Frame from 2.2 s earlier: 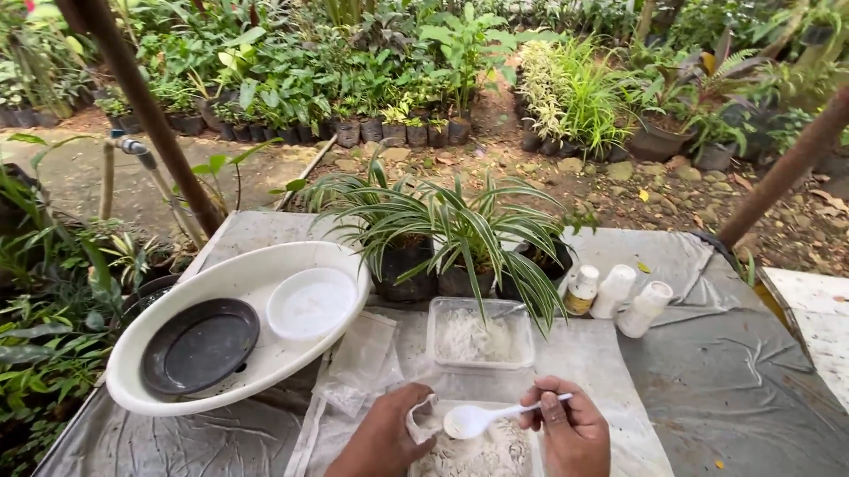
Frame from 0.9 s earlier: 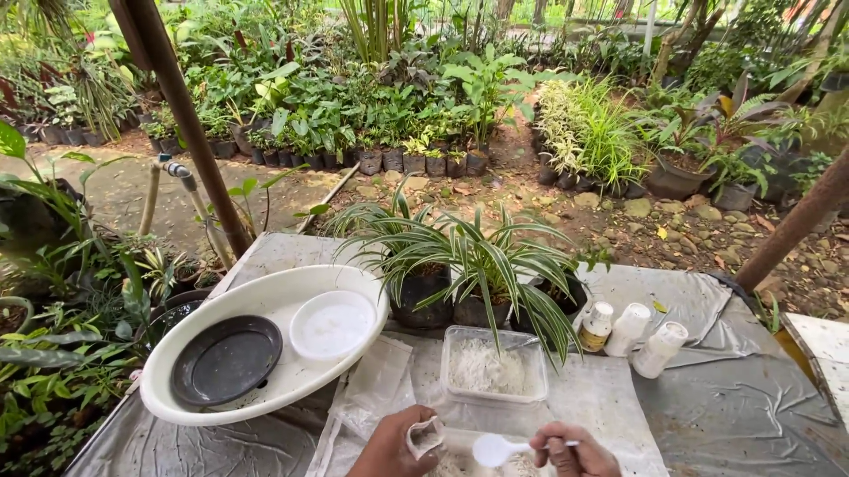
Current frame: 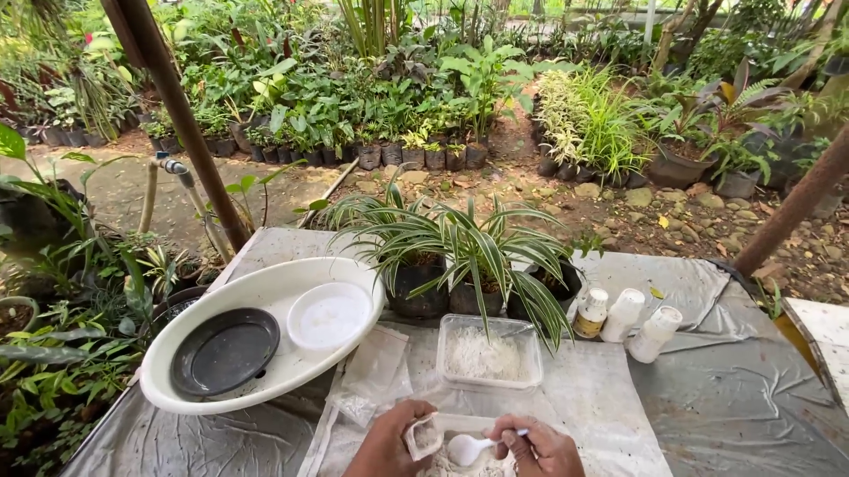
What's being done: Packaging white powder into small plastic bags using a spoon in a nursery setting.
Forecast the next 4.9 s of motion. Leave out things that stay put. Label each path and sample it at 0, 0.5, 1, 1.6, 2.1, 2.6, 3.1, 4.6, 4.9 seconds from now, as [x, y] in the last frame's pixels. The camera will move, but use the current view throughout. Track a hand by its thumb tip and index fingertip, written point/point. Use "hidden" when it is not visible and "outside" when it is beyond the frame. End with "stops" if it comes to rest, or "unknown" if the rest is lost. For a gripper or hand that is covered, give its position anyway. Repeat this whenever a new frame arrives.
white plastic spoon: [483, 444] [501, 429] [445, 431] [496, 453] [506, 439] [473, 428] [441, 429] [498, 447] [487, 451]
left hand: [433, 457]/[436, 416] [432, 456]/[434, 412] [439, 454]/[438, 406] [435, 458]/[437, 411] [433, 458]/[434, 409] [436, 458]/[435, 407] [438, 451]/[435, 411] [436, 440]/[434, 409] [435, 438]/[433, 407]
right hand: [508, 435]/[499, 430] [558, 414]/[545, 398] [462, 451]/[454, 440] [521, 455]/[515, 449] [550, 447]/[542, 437] [509, 438]/[498, 426] [457, 457]/[447, 446] [517, 450]/[508, 443] [511, 451]/[499, 447]

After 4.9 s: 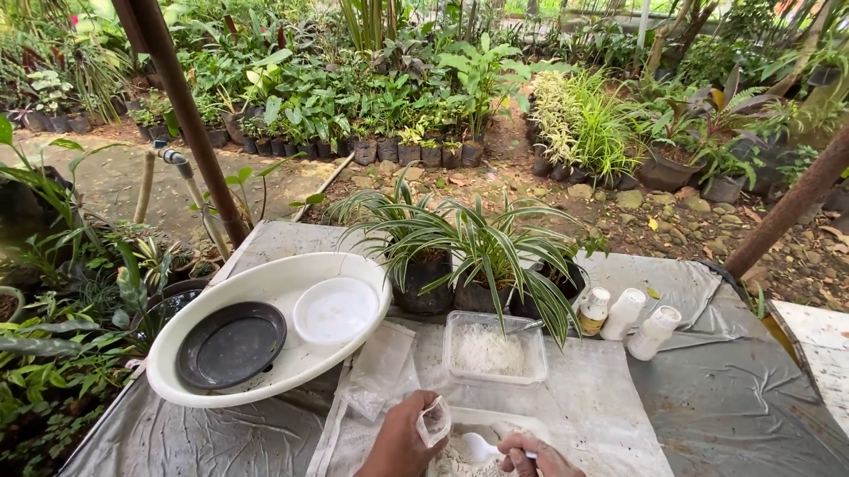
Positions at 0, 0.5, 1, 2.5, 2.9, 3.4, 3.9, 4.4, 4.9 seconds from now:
white plastic spoon: [494, 450] [505, 451] [520, 448] [519, 451] [521, 446] [493, 446] stops
right hand: [518, 450]/[505, 447] [529, 448]/[523, 442] [572, 444]/[567, 434] [553, 455]/[551, 442] [553, 443]/[555, 424] [526, 443]/[522, 423] [530, 438]/[526, 421] [533, 439]/[528, 419] [526, 439]/[521, 421]

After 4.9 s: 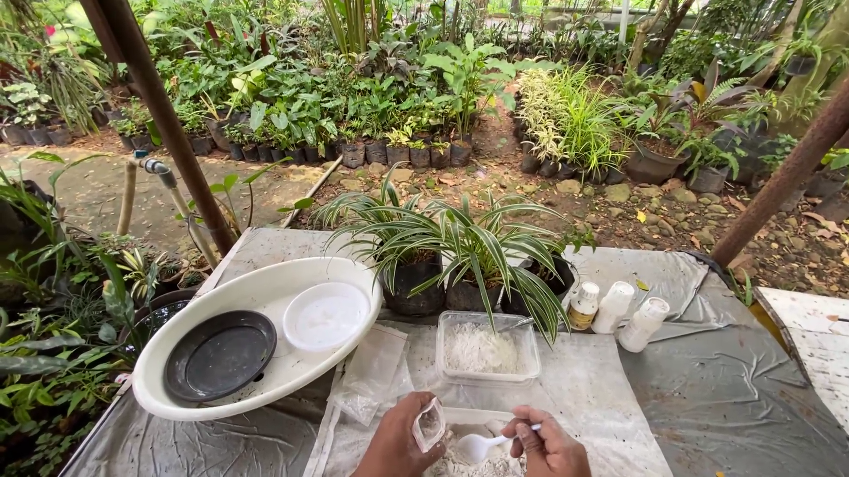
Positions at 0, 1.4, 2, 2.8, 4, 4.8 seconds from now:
white plastic spoon: [492, 443] [492, 441] [492, 443] [494, 443] [491, 441] [512, 433]
right hand: [520, 435]/[514, 417] [515, 431]/[511, 416] [517, 435]/[513, 420] [511, 434]/[508, 425] [523, 431]/[516, 426] [574, 426]/[559, 420]

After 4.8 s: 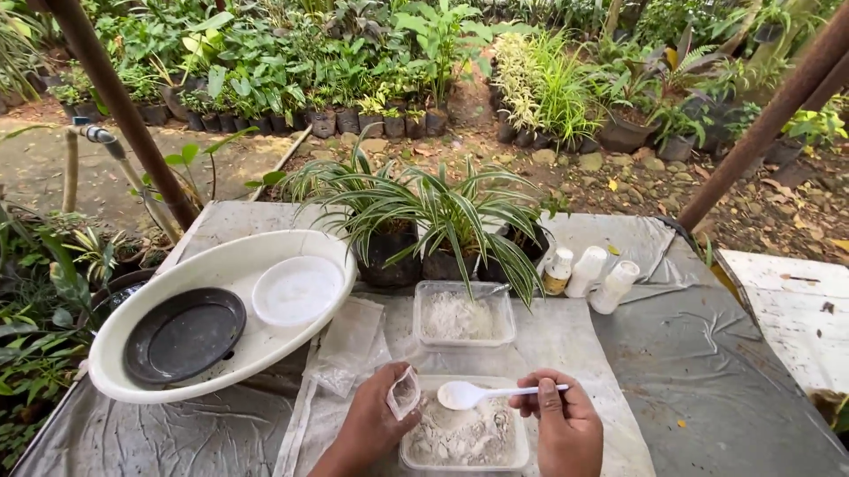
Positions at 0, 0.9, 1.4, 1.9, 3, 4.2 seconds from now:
white plastic spoon: [488, 394] [468, 396] [489, 405] [478, 412] [433, 400] [492, 401]
right hand: [547, 385]/[533, 379] [506, 409]/[496, 403] [516, 410]/[506, 404] [504, 416]/[497, 413] [460, 422]/[457, 411] [536, 402]/[522, 402]

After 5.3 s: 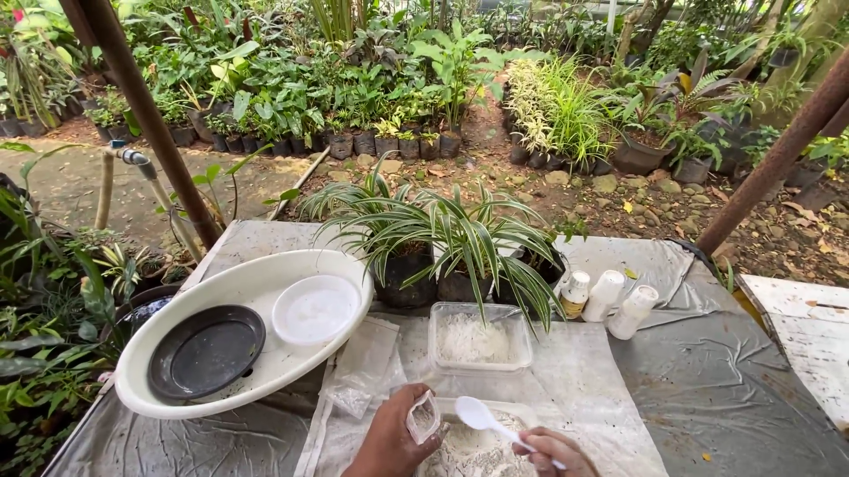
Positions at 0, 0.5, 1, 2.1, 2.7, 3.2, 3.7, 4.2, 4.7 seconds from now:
small clear plastic bag: [423, 417] [421, 417] [421, 417] [420, 416] [406, 430] [409, 418] stops
left hand: [441, 438]/[433, 395] [440, 439]/[430, 395] [439, 437]/[428, 393] [440, 437]/[427, 385] [408, 461]/[417, 409] [383, 400]/[387, 405] [373, 404]/[380, 414] [379, 399]/[387, 409] [387, 400]/[393, 407]
right hand: [529, 453]/[518, 439] [516, 442]/[512, 433] [549, 429]/[539, 426] [529, 414]/[551, 398] [404, 448]/[414, 423] [418, 433]/[417, 426] [418, 437]/[414, 434] [418, 437]/[414, 436] [416, 442]/[418, 441]

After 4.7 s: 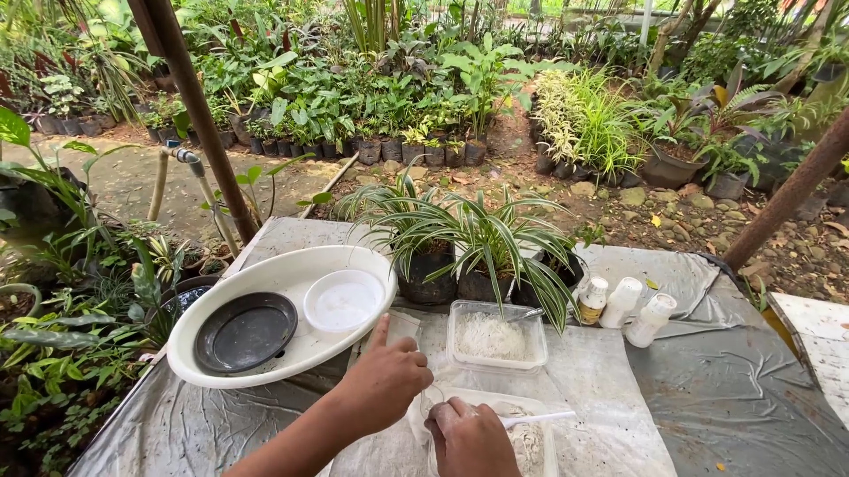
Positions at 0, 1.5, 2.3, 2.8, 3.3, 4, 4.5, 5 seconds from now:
white plastic spoon: [520, 419] [520, 419] [520, 419] [507, 418] [488, 412] [524, 420] [525, 427] [513, 431]
small clear plastic bag: [427, 404] [434, 405] [435, 413] stops
left hand: [407, 384]/[412, 392] [437, 422]/[446, 393] [447, 440]/[445, 388] [448, 438]/[445, 391] [450, 439]/[448, 394] [450, 432]/[447, 393] stops
right hand: [433, 428]/[434, 427] [427, 430]/[431, 437] [527, 421]/[551, 405] [552, 426]/[566, 408] [517, 411]/[511, 409] [553, 426]/[550, 419] [551, 431]/[549, 427] [540, 432]/[536, 428]

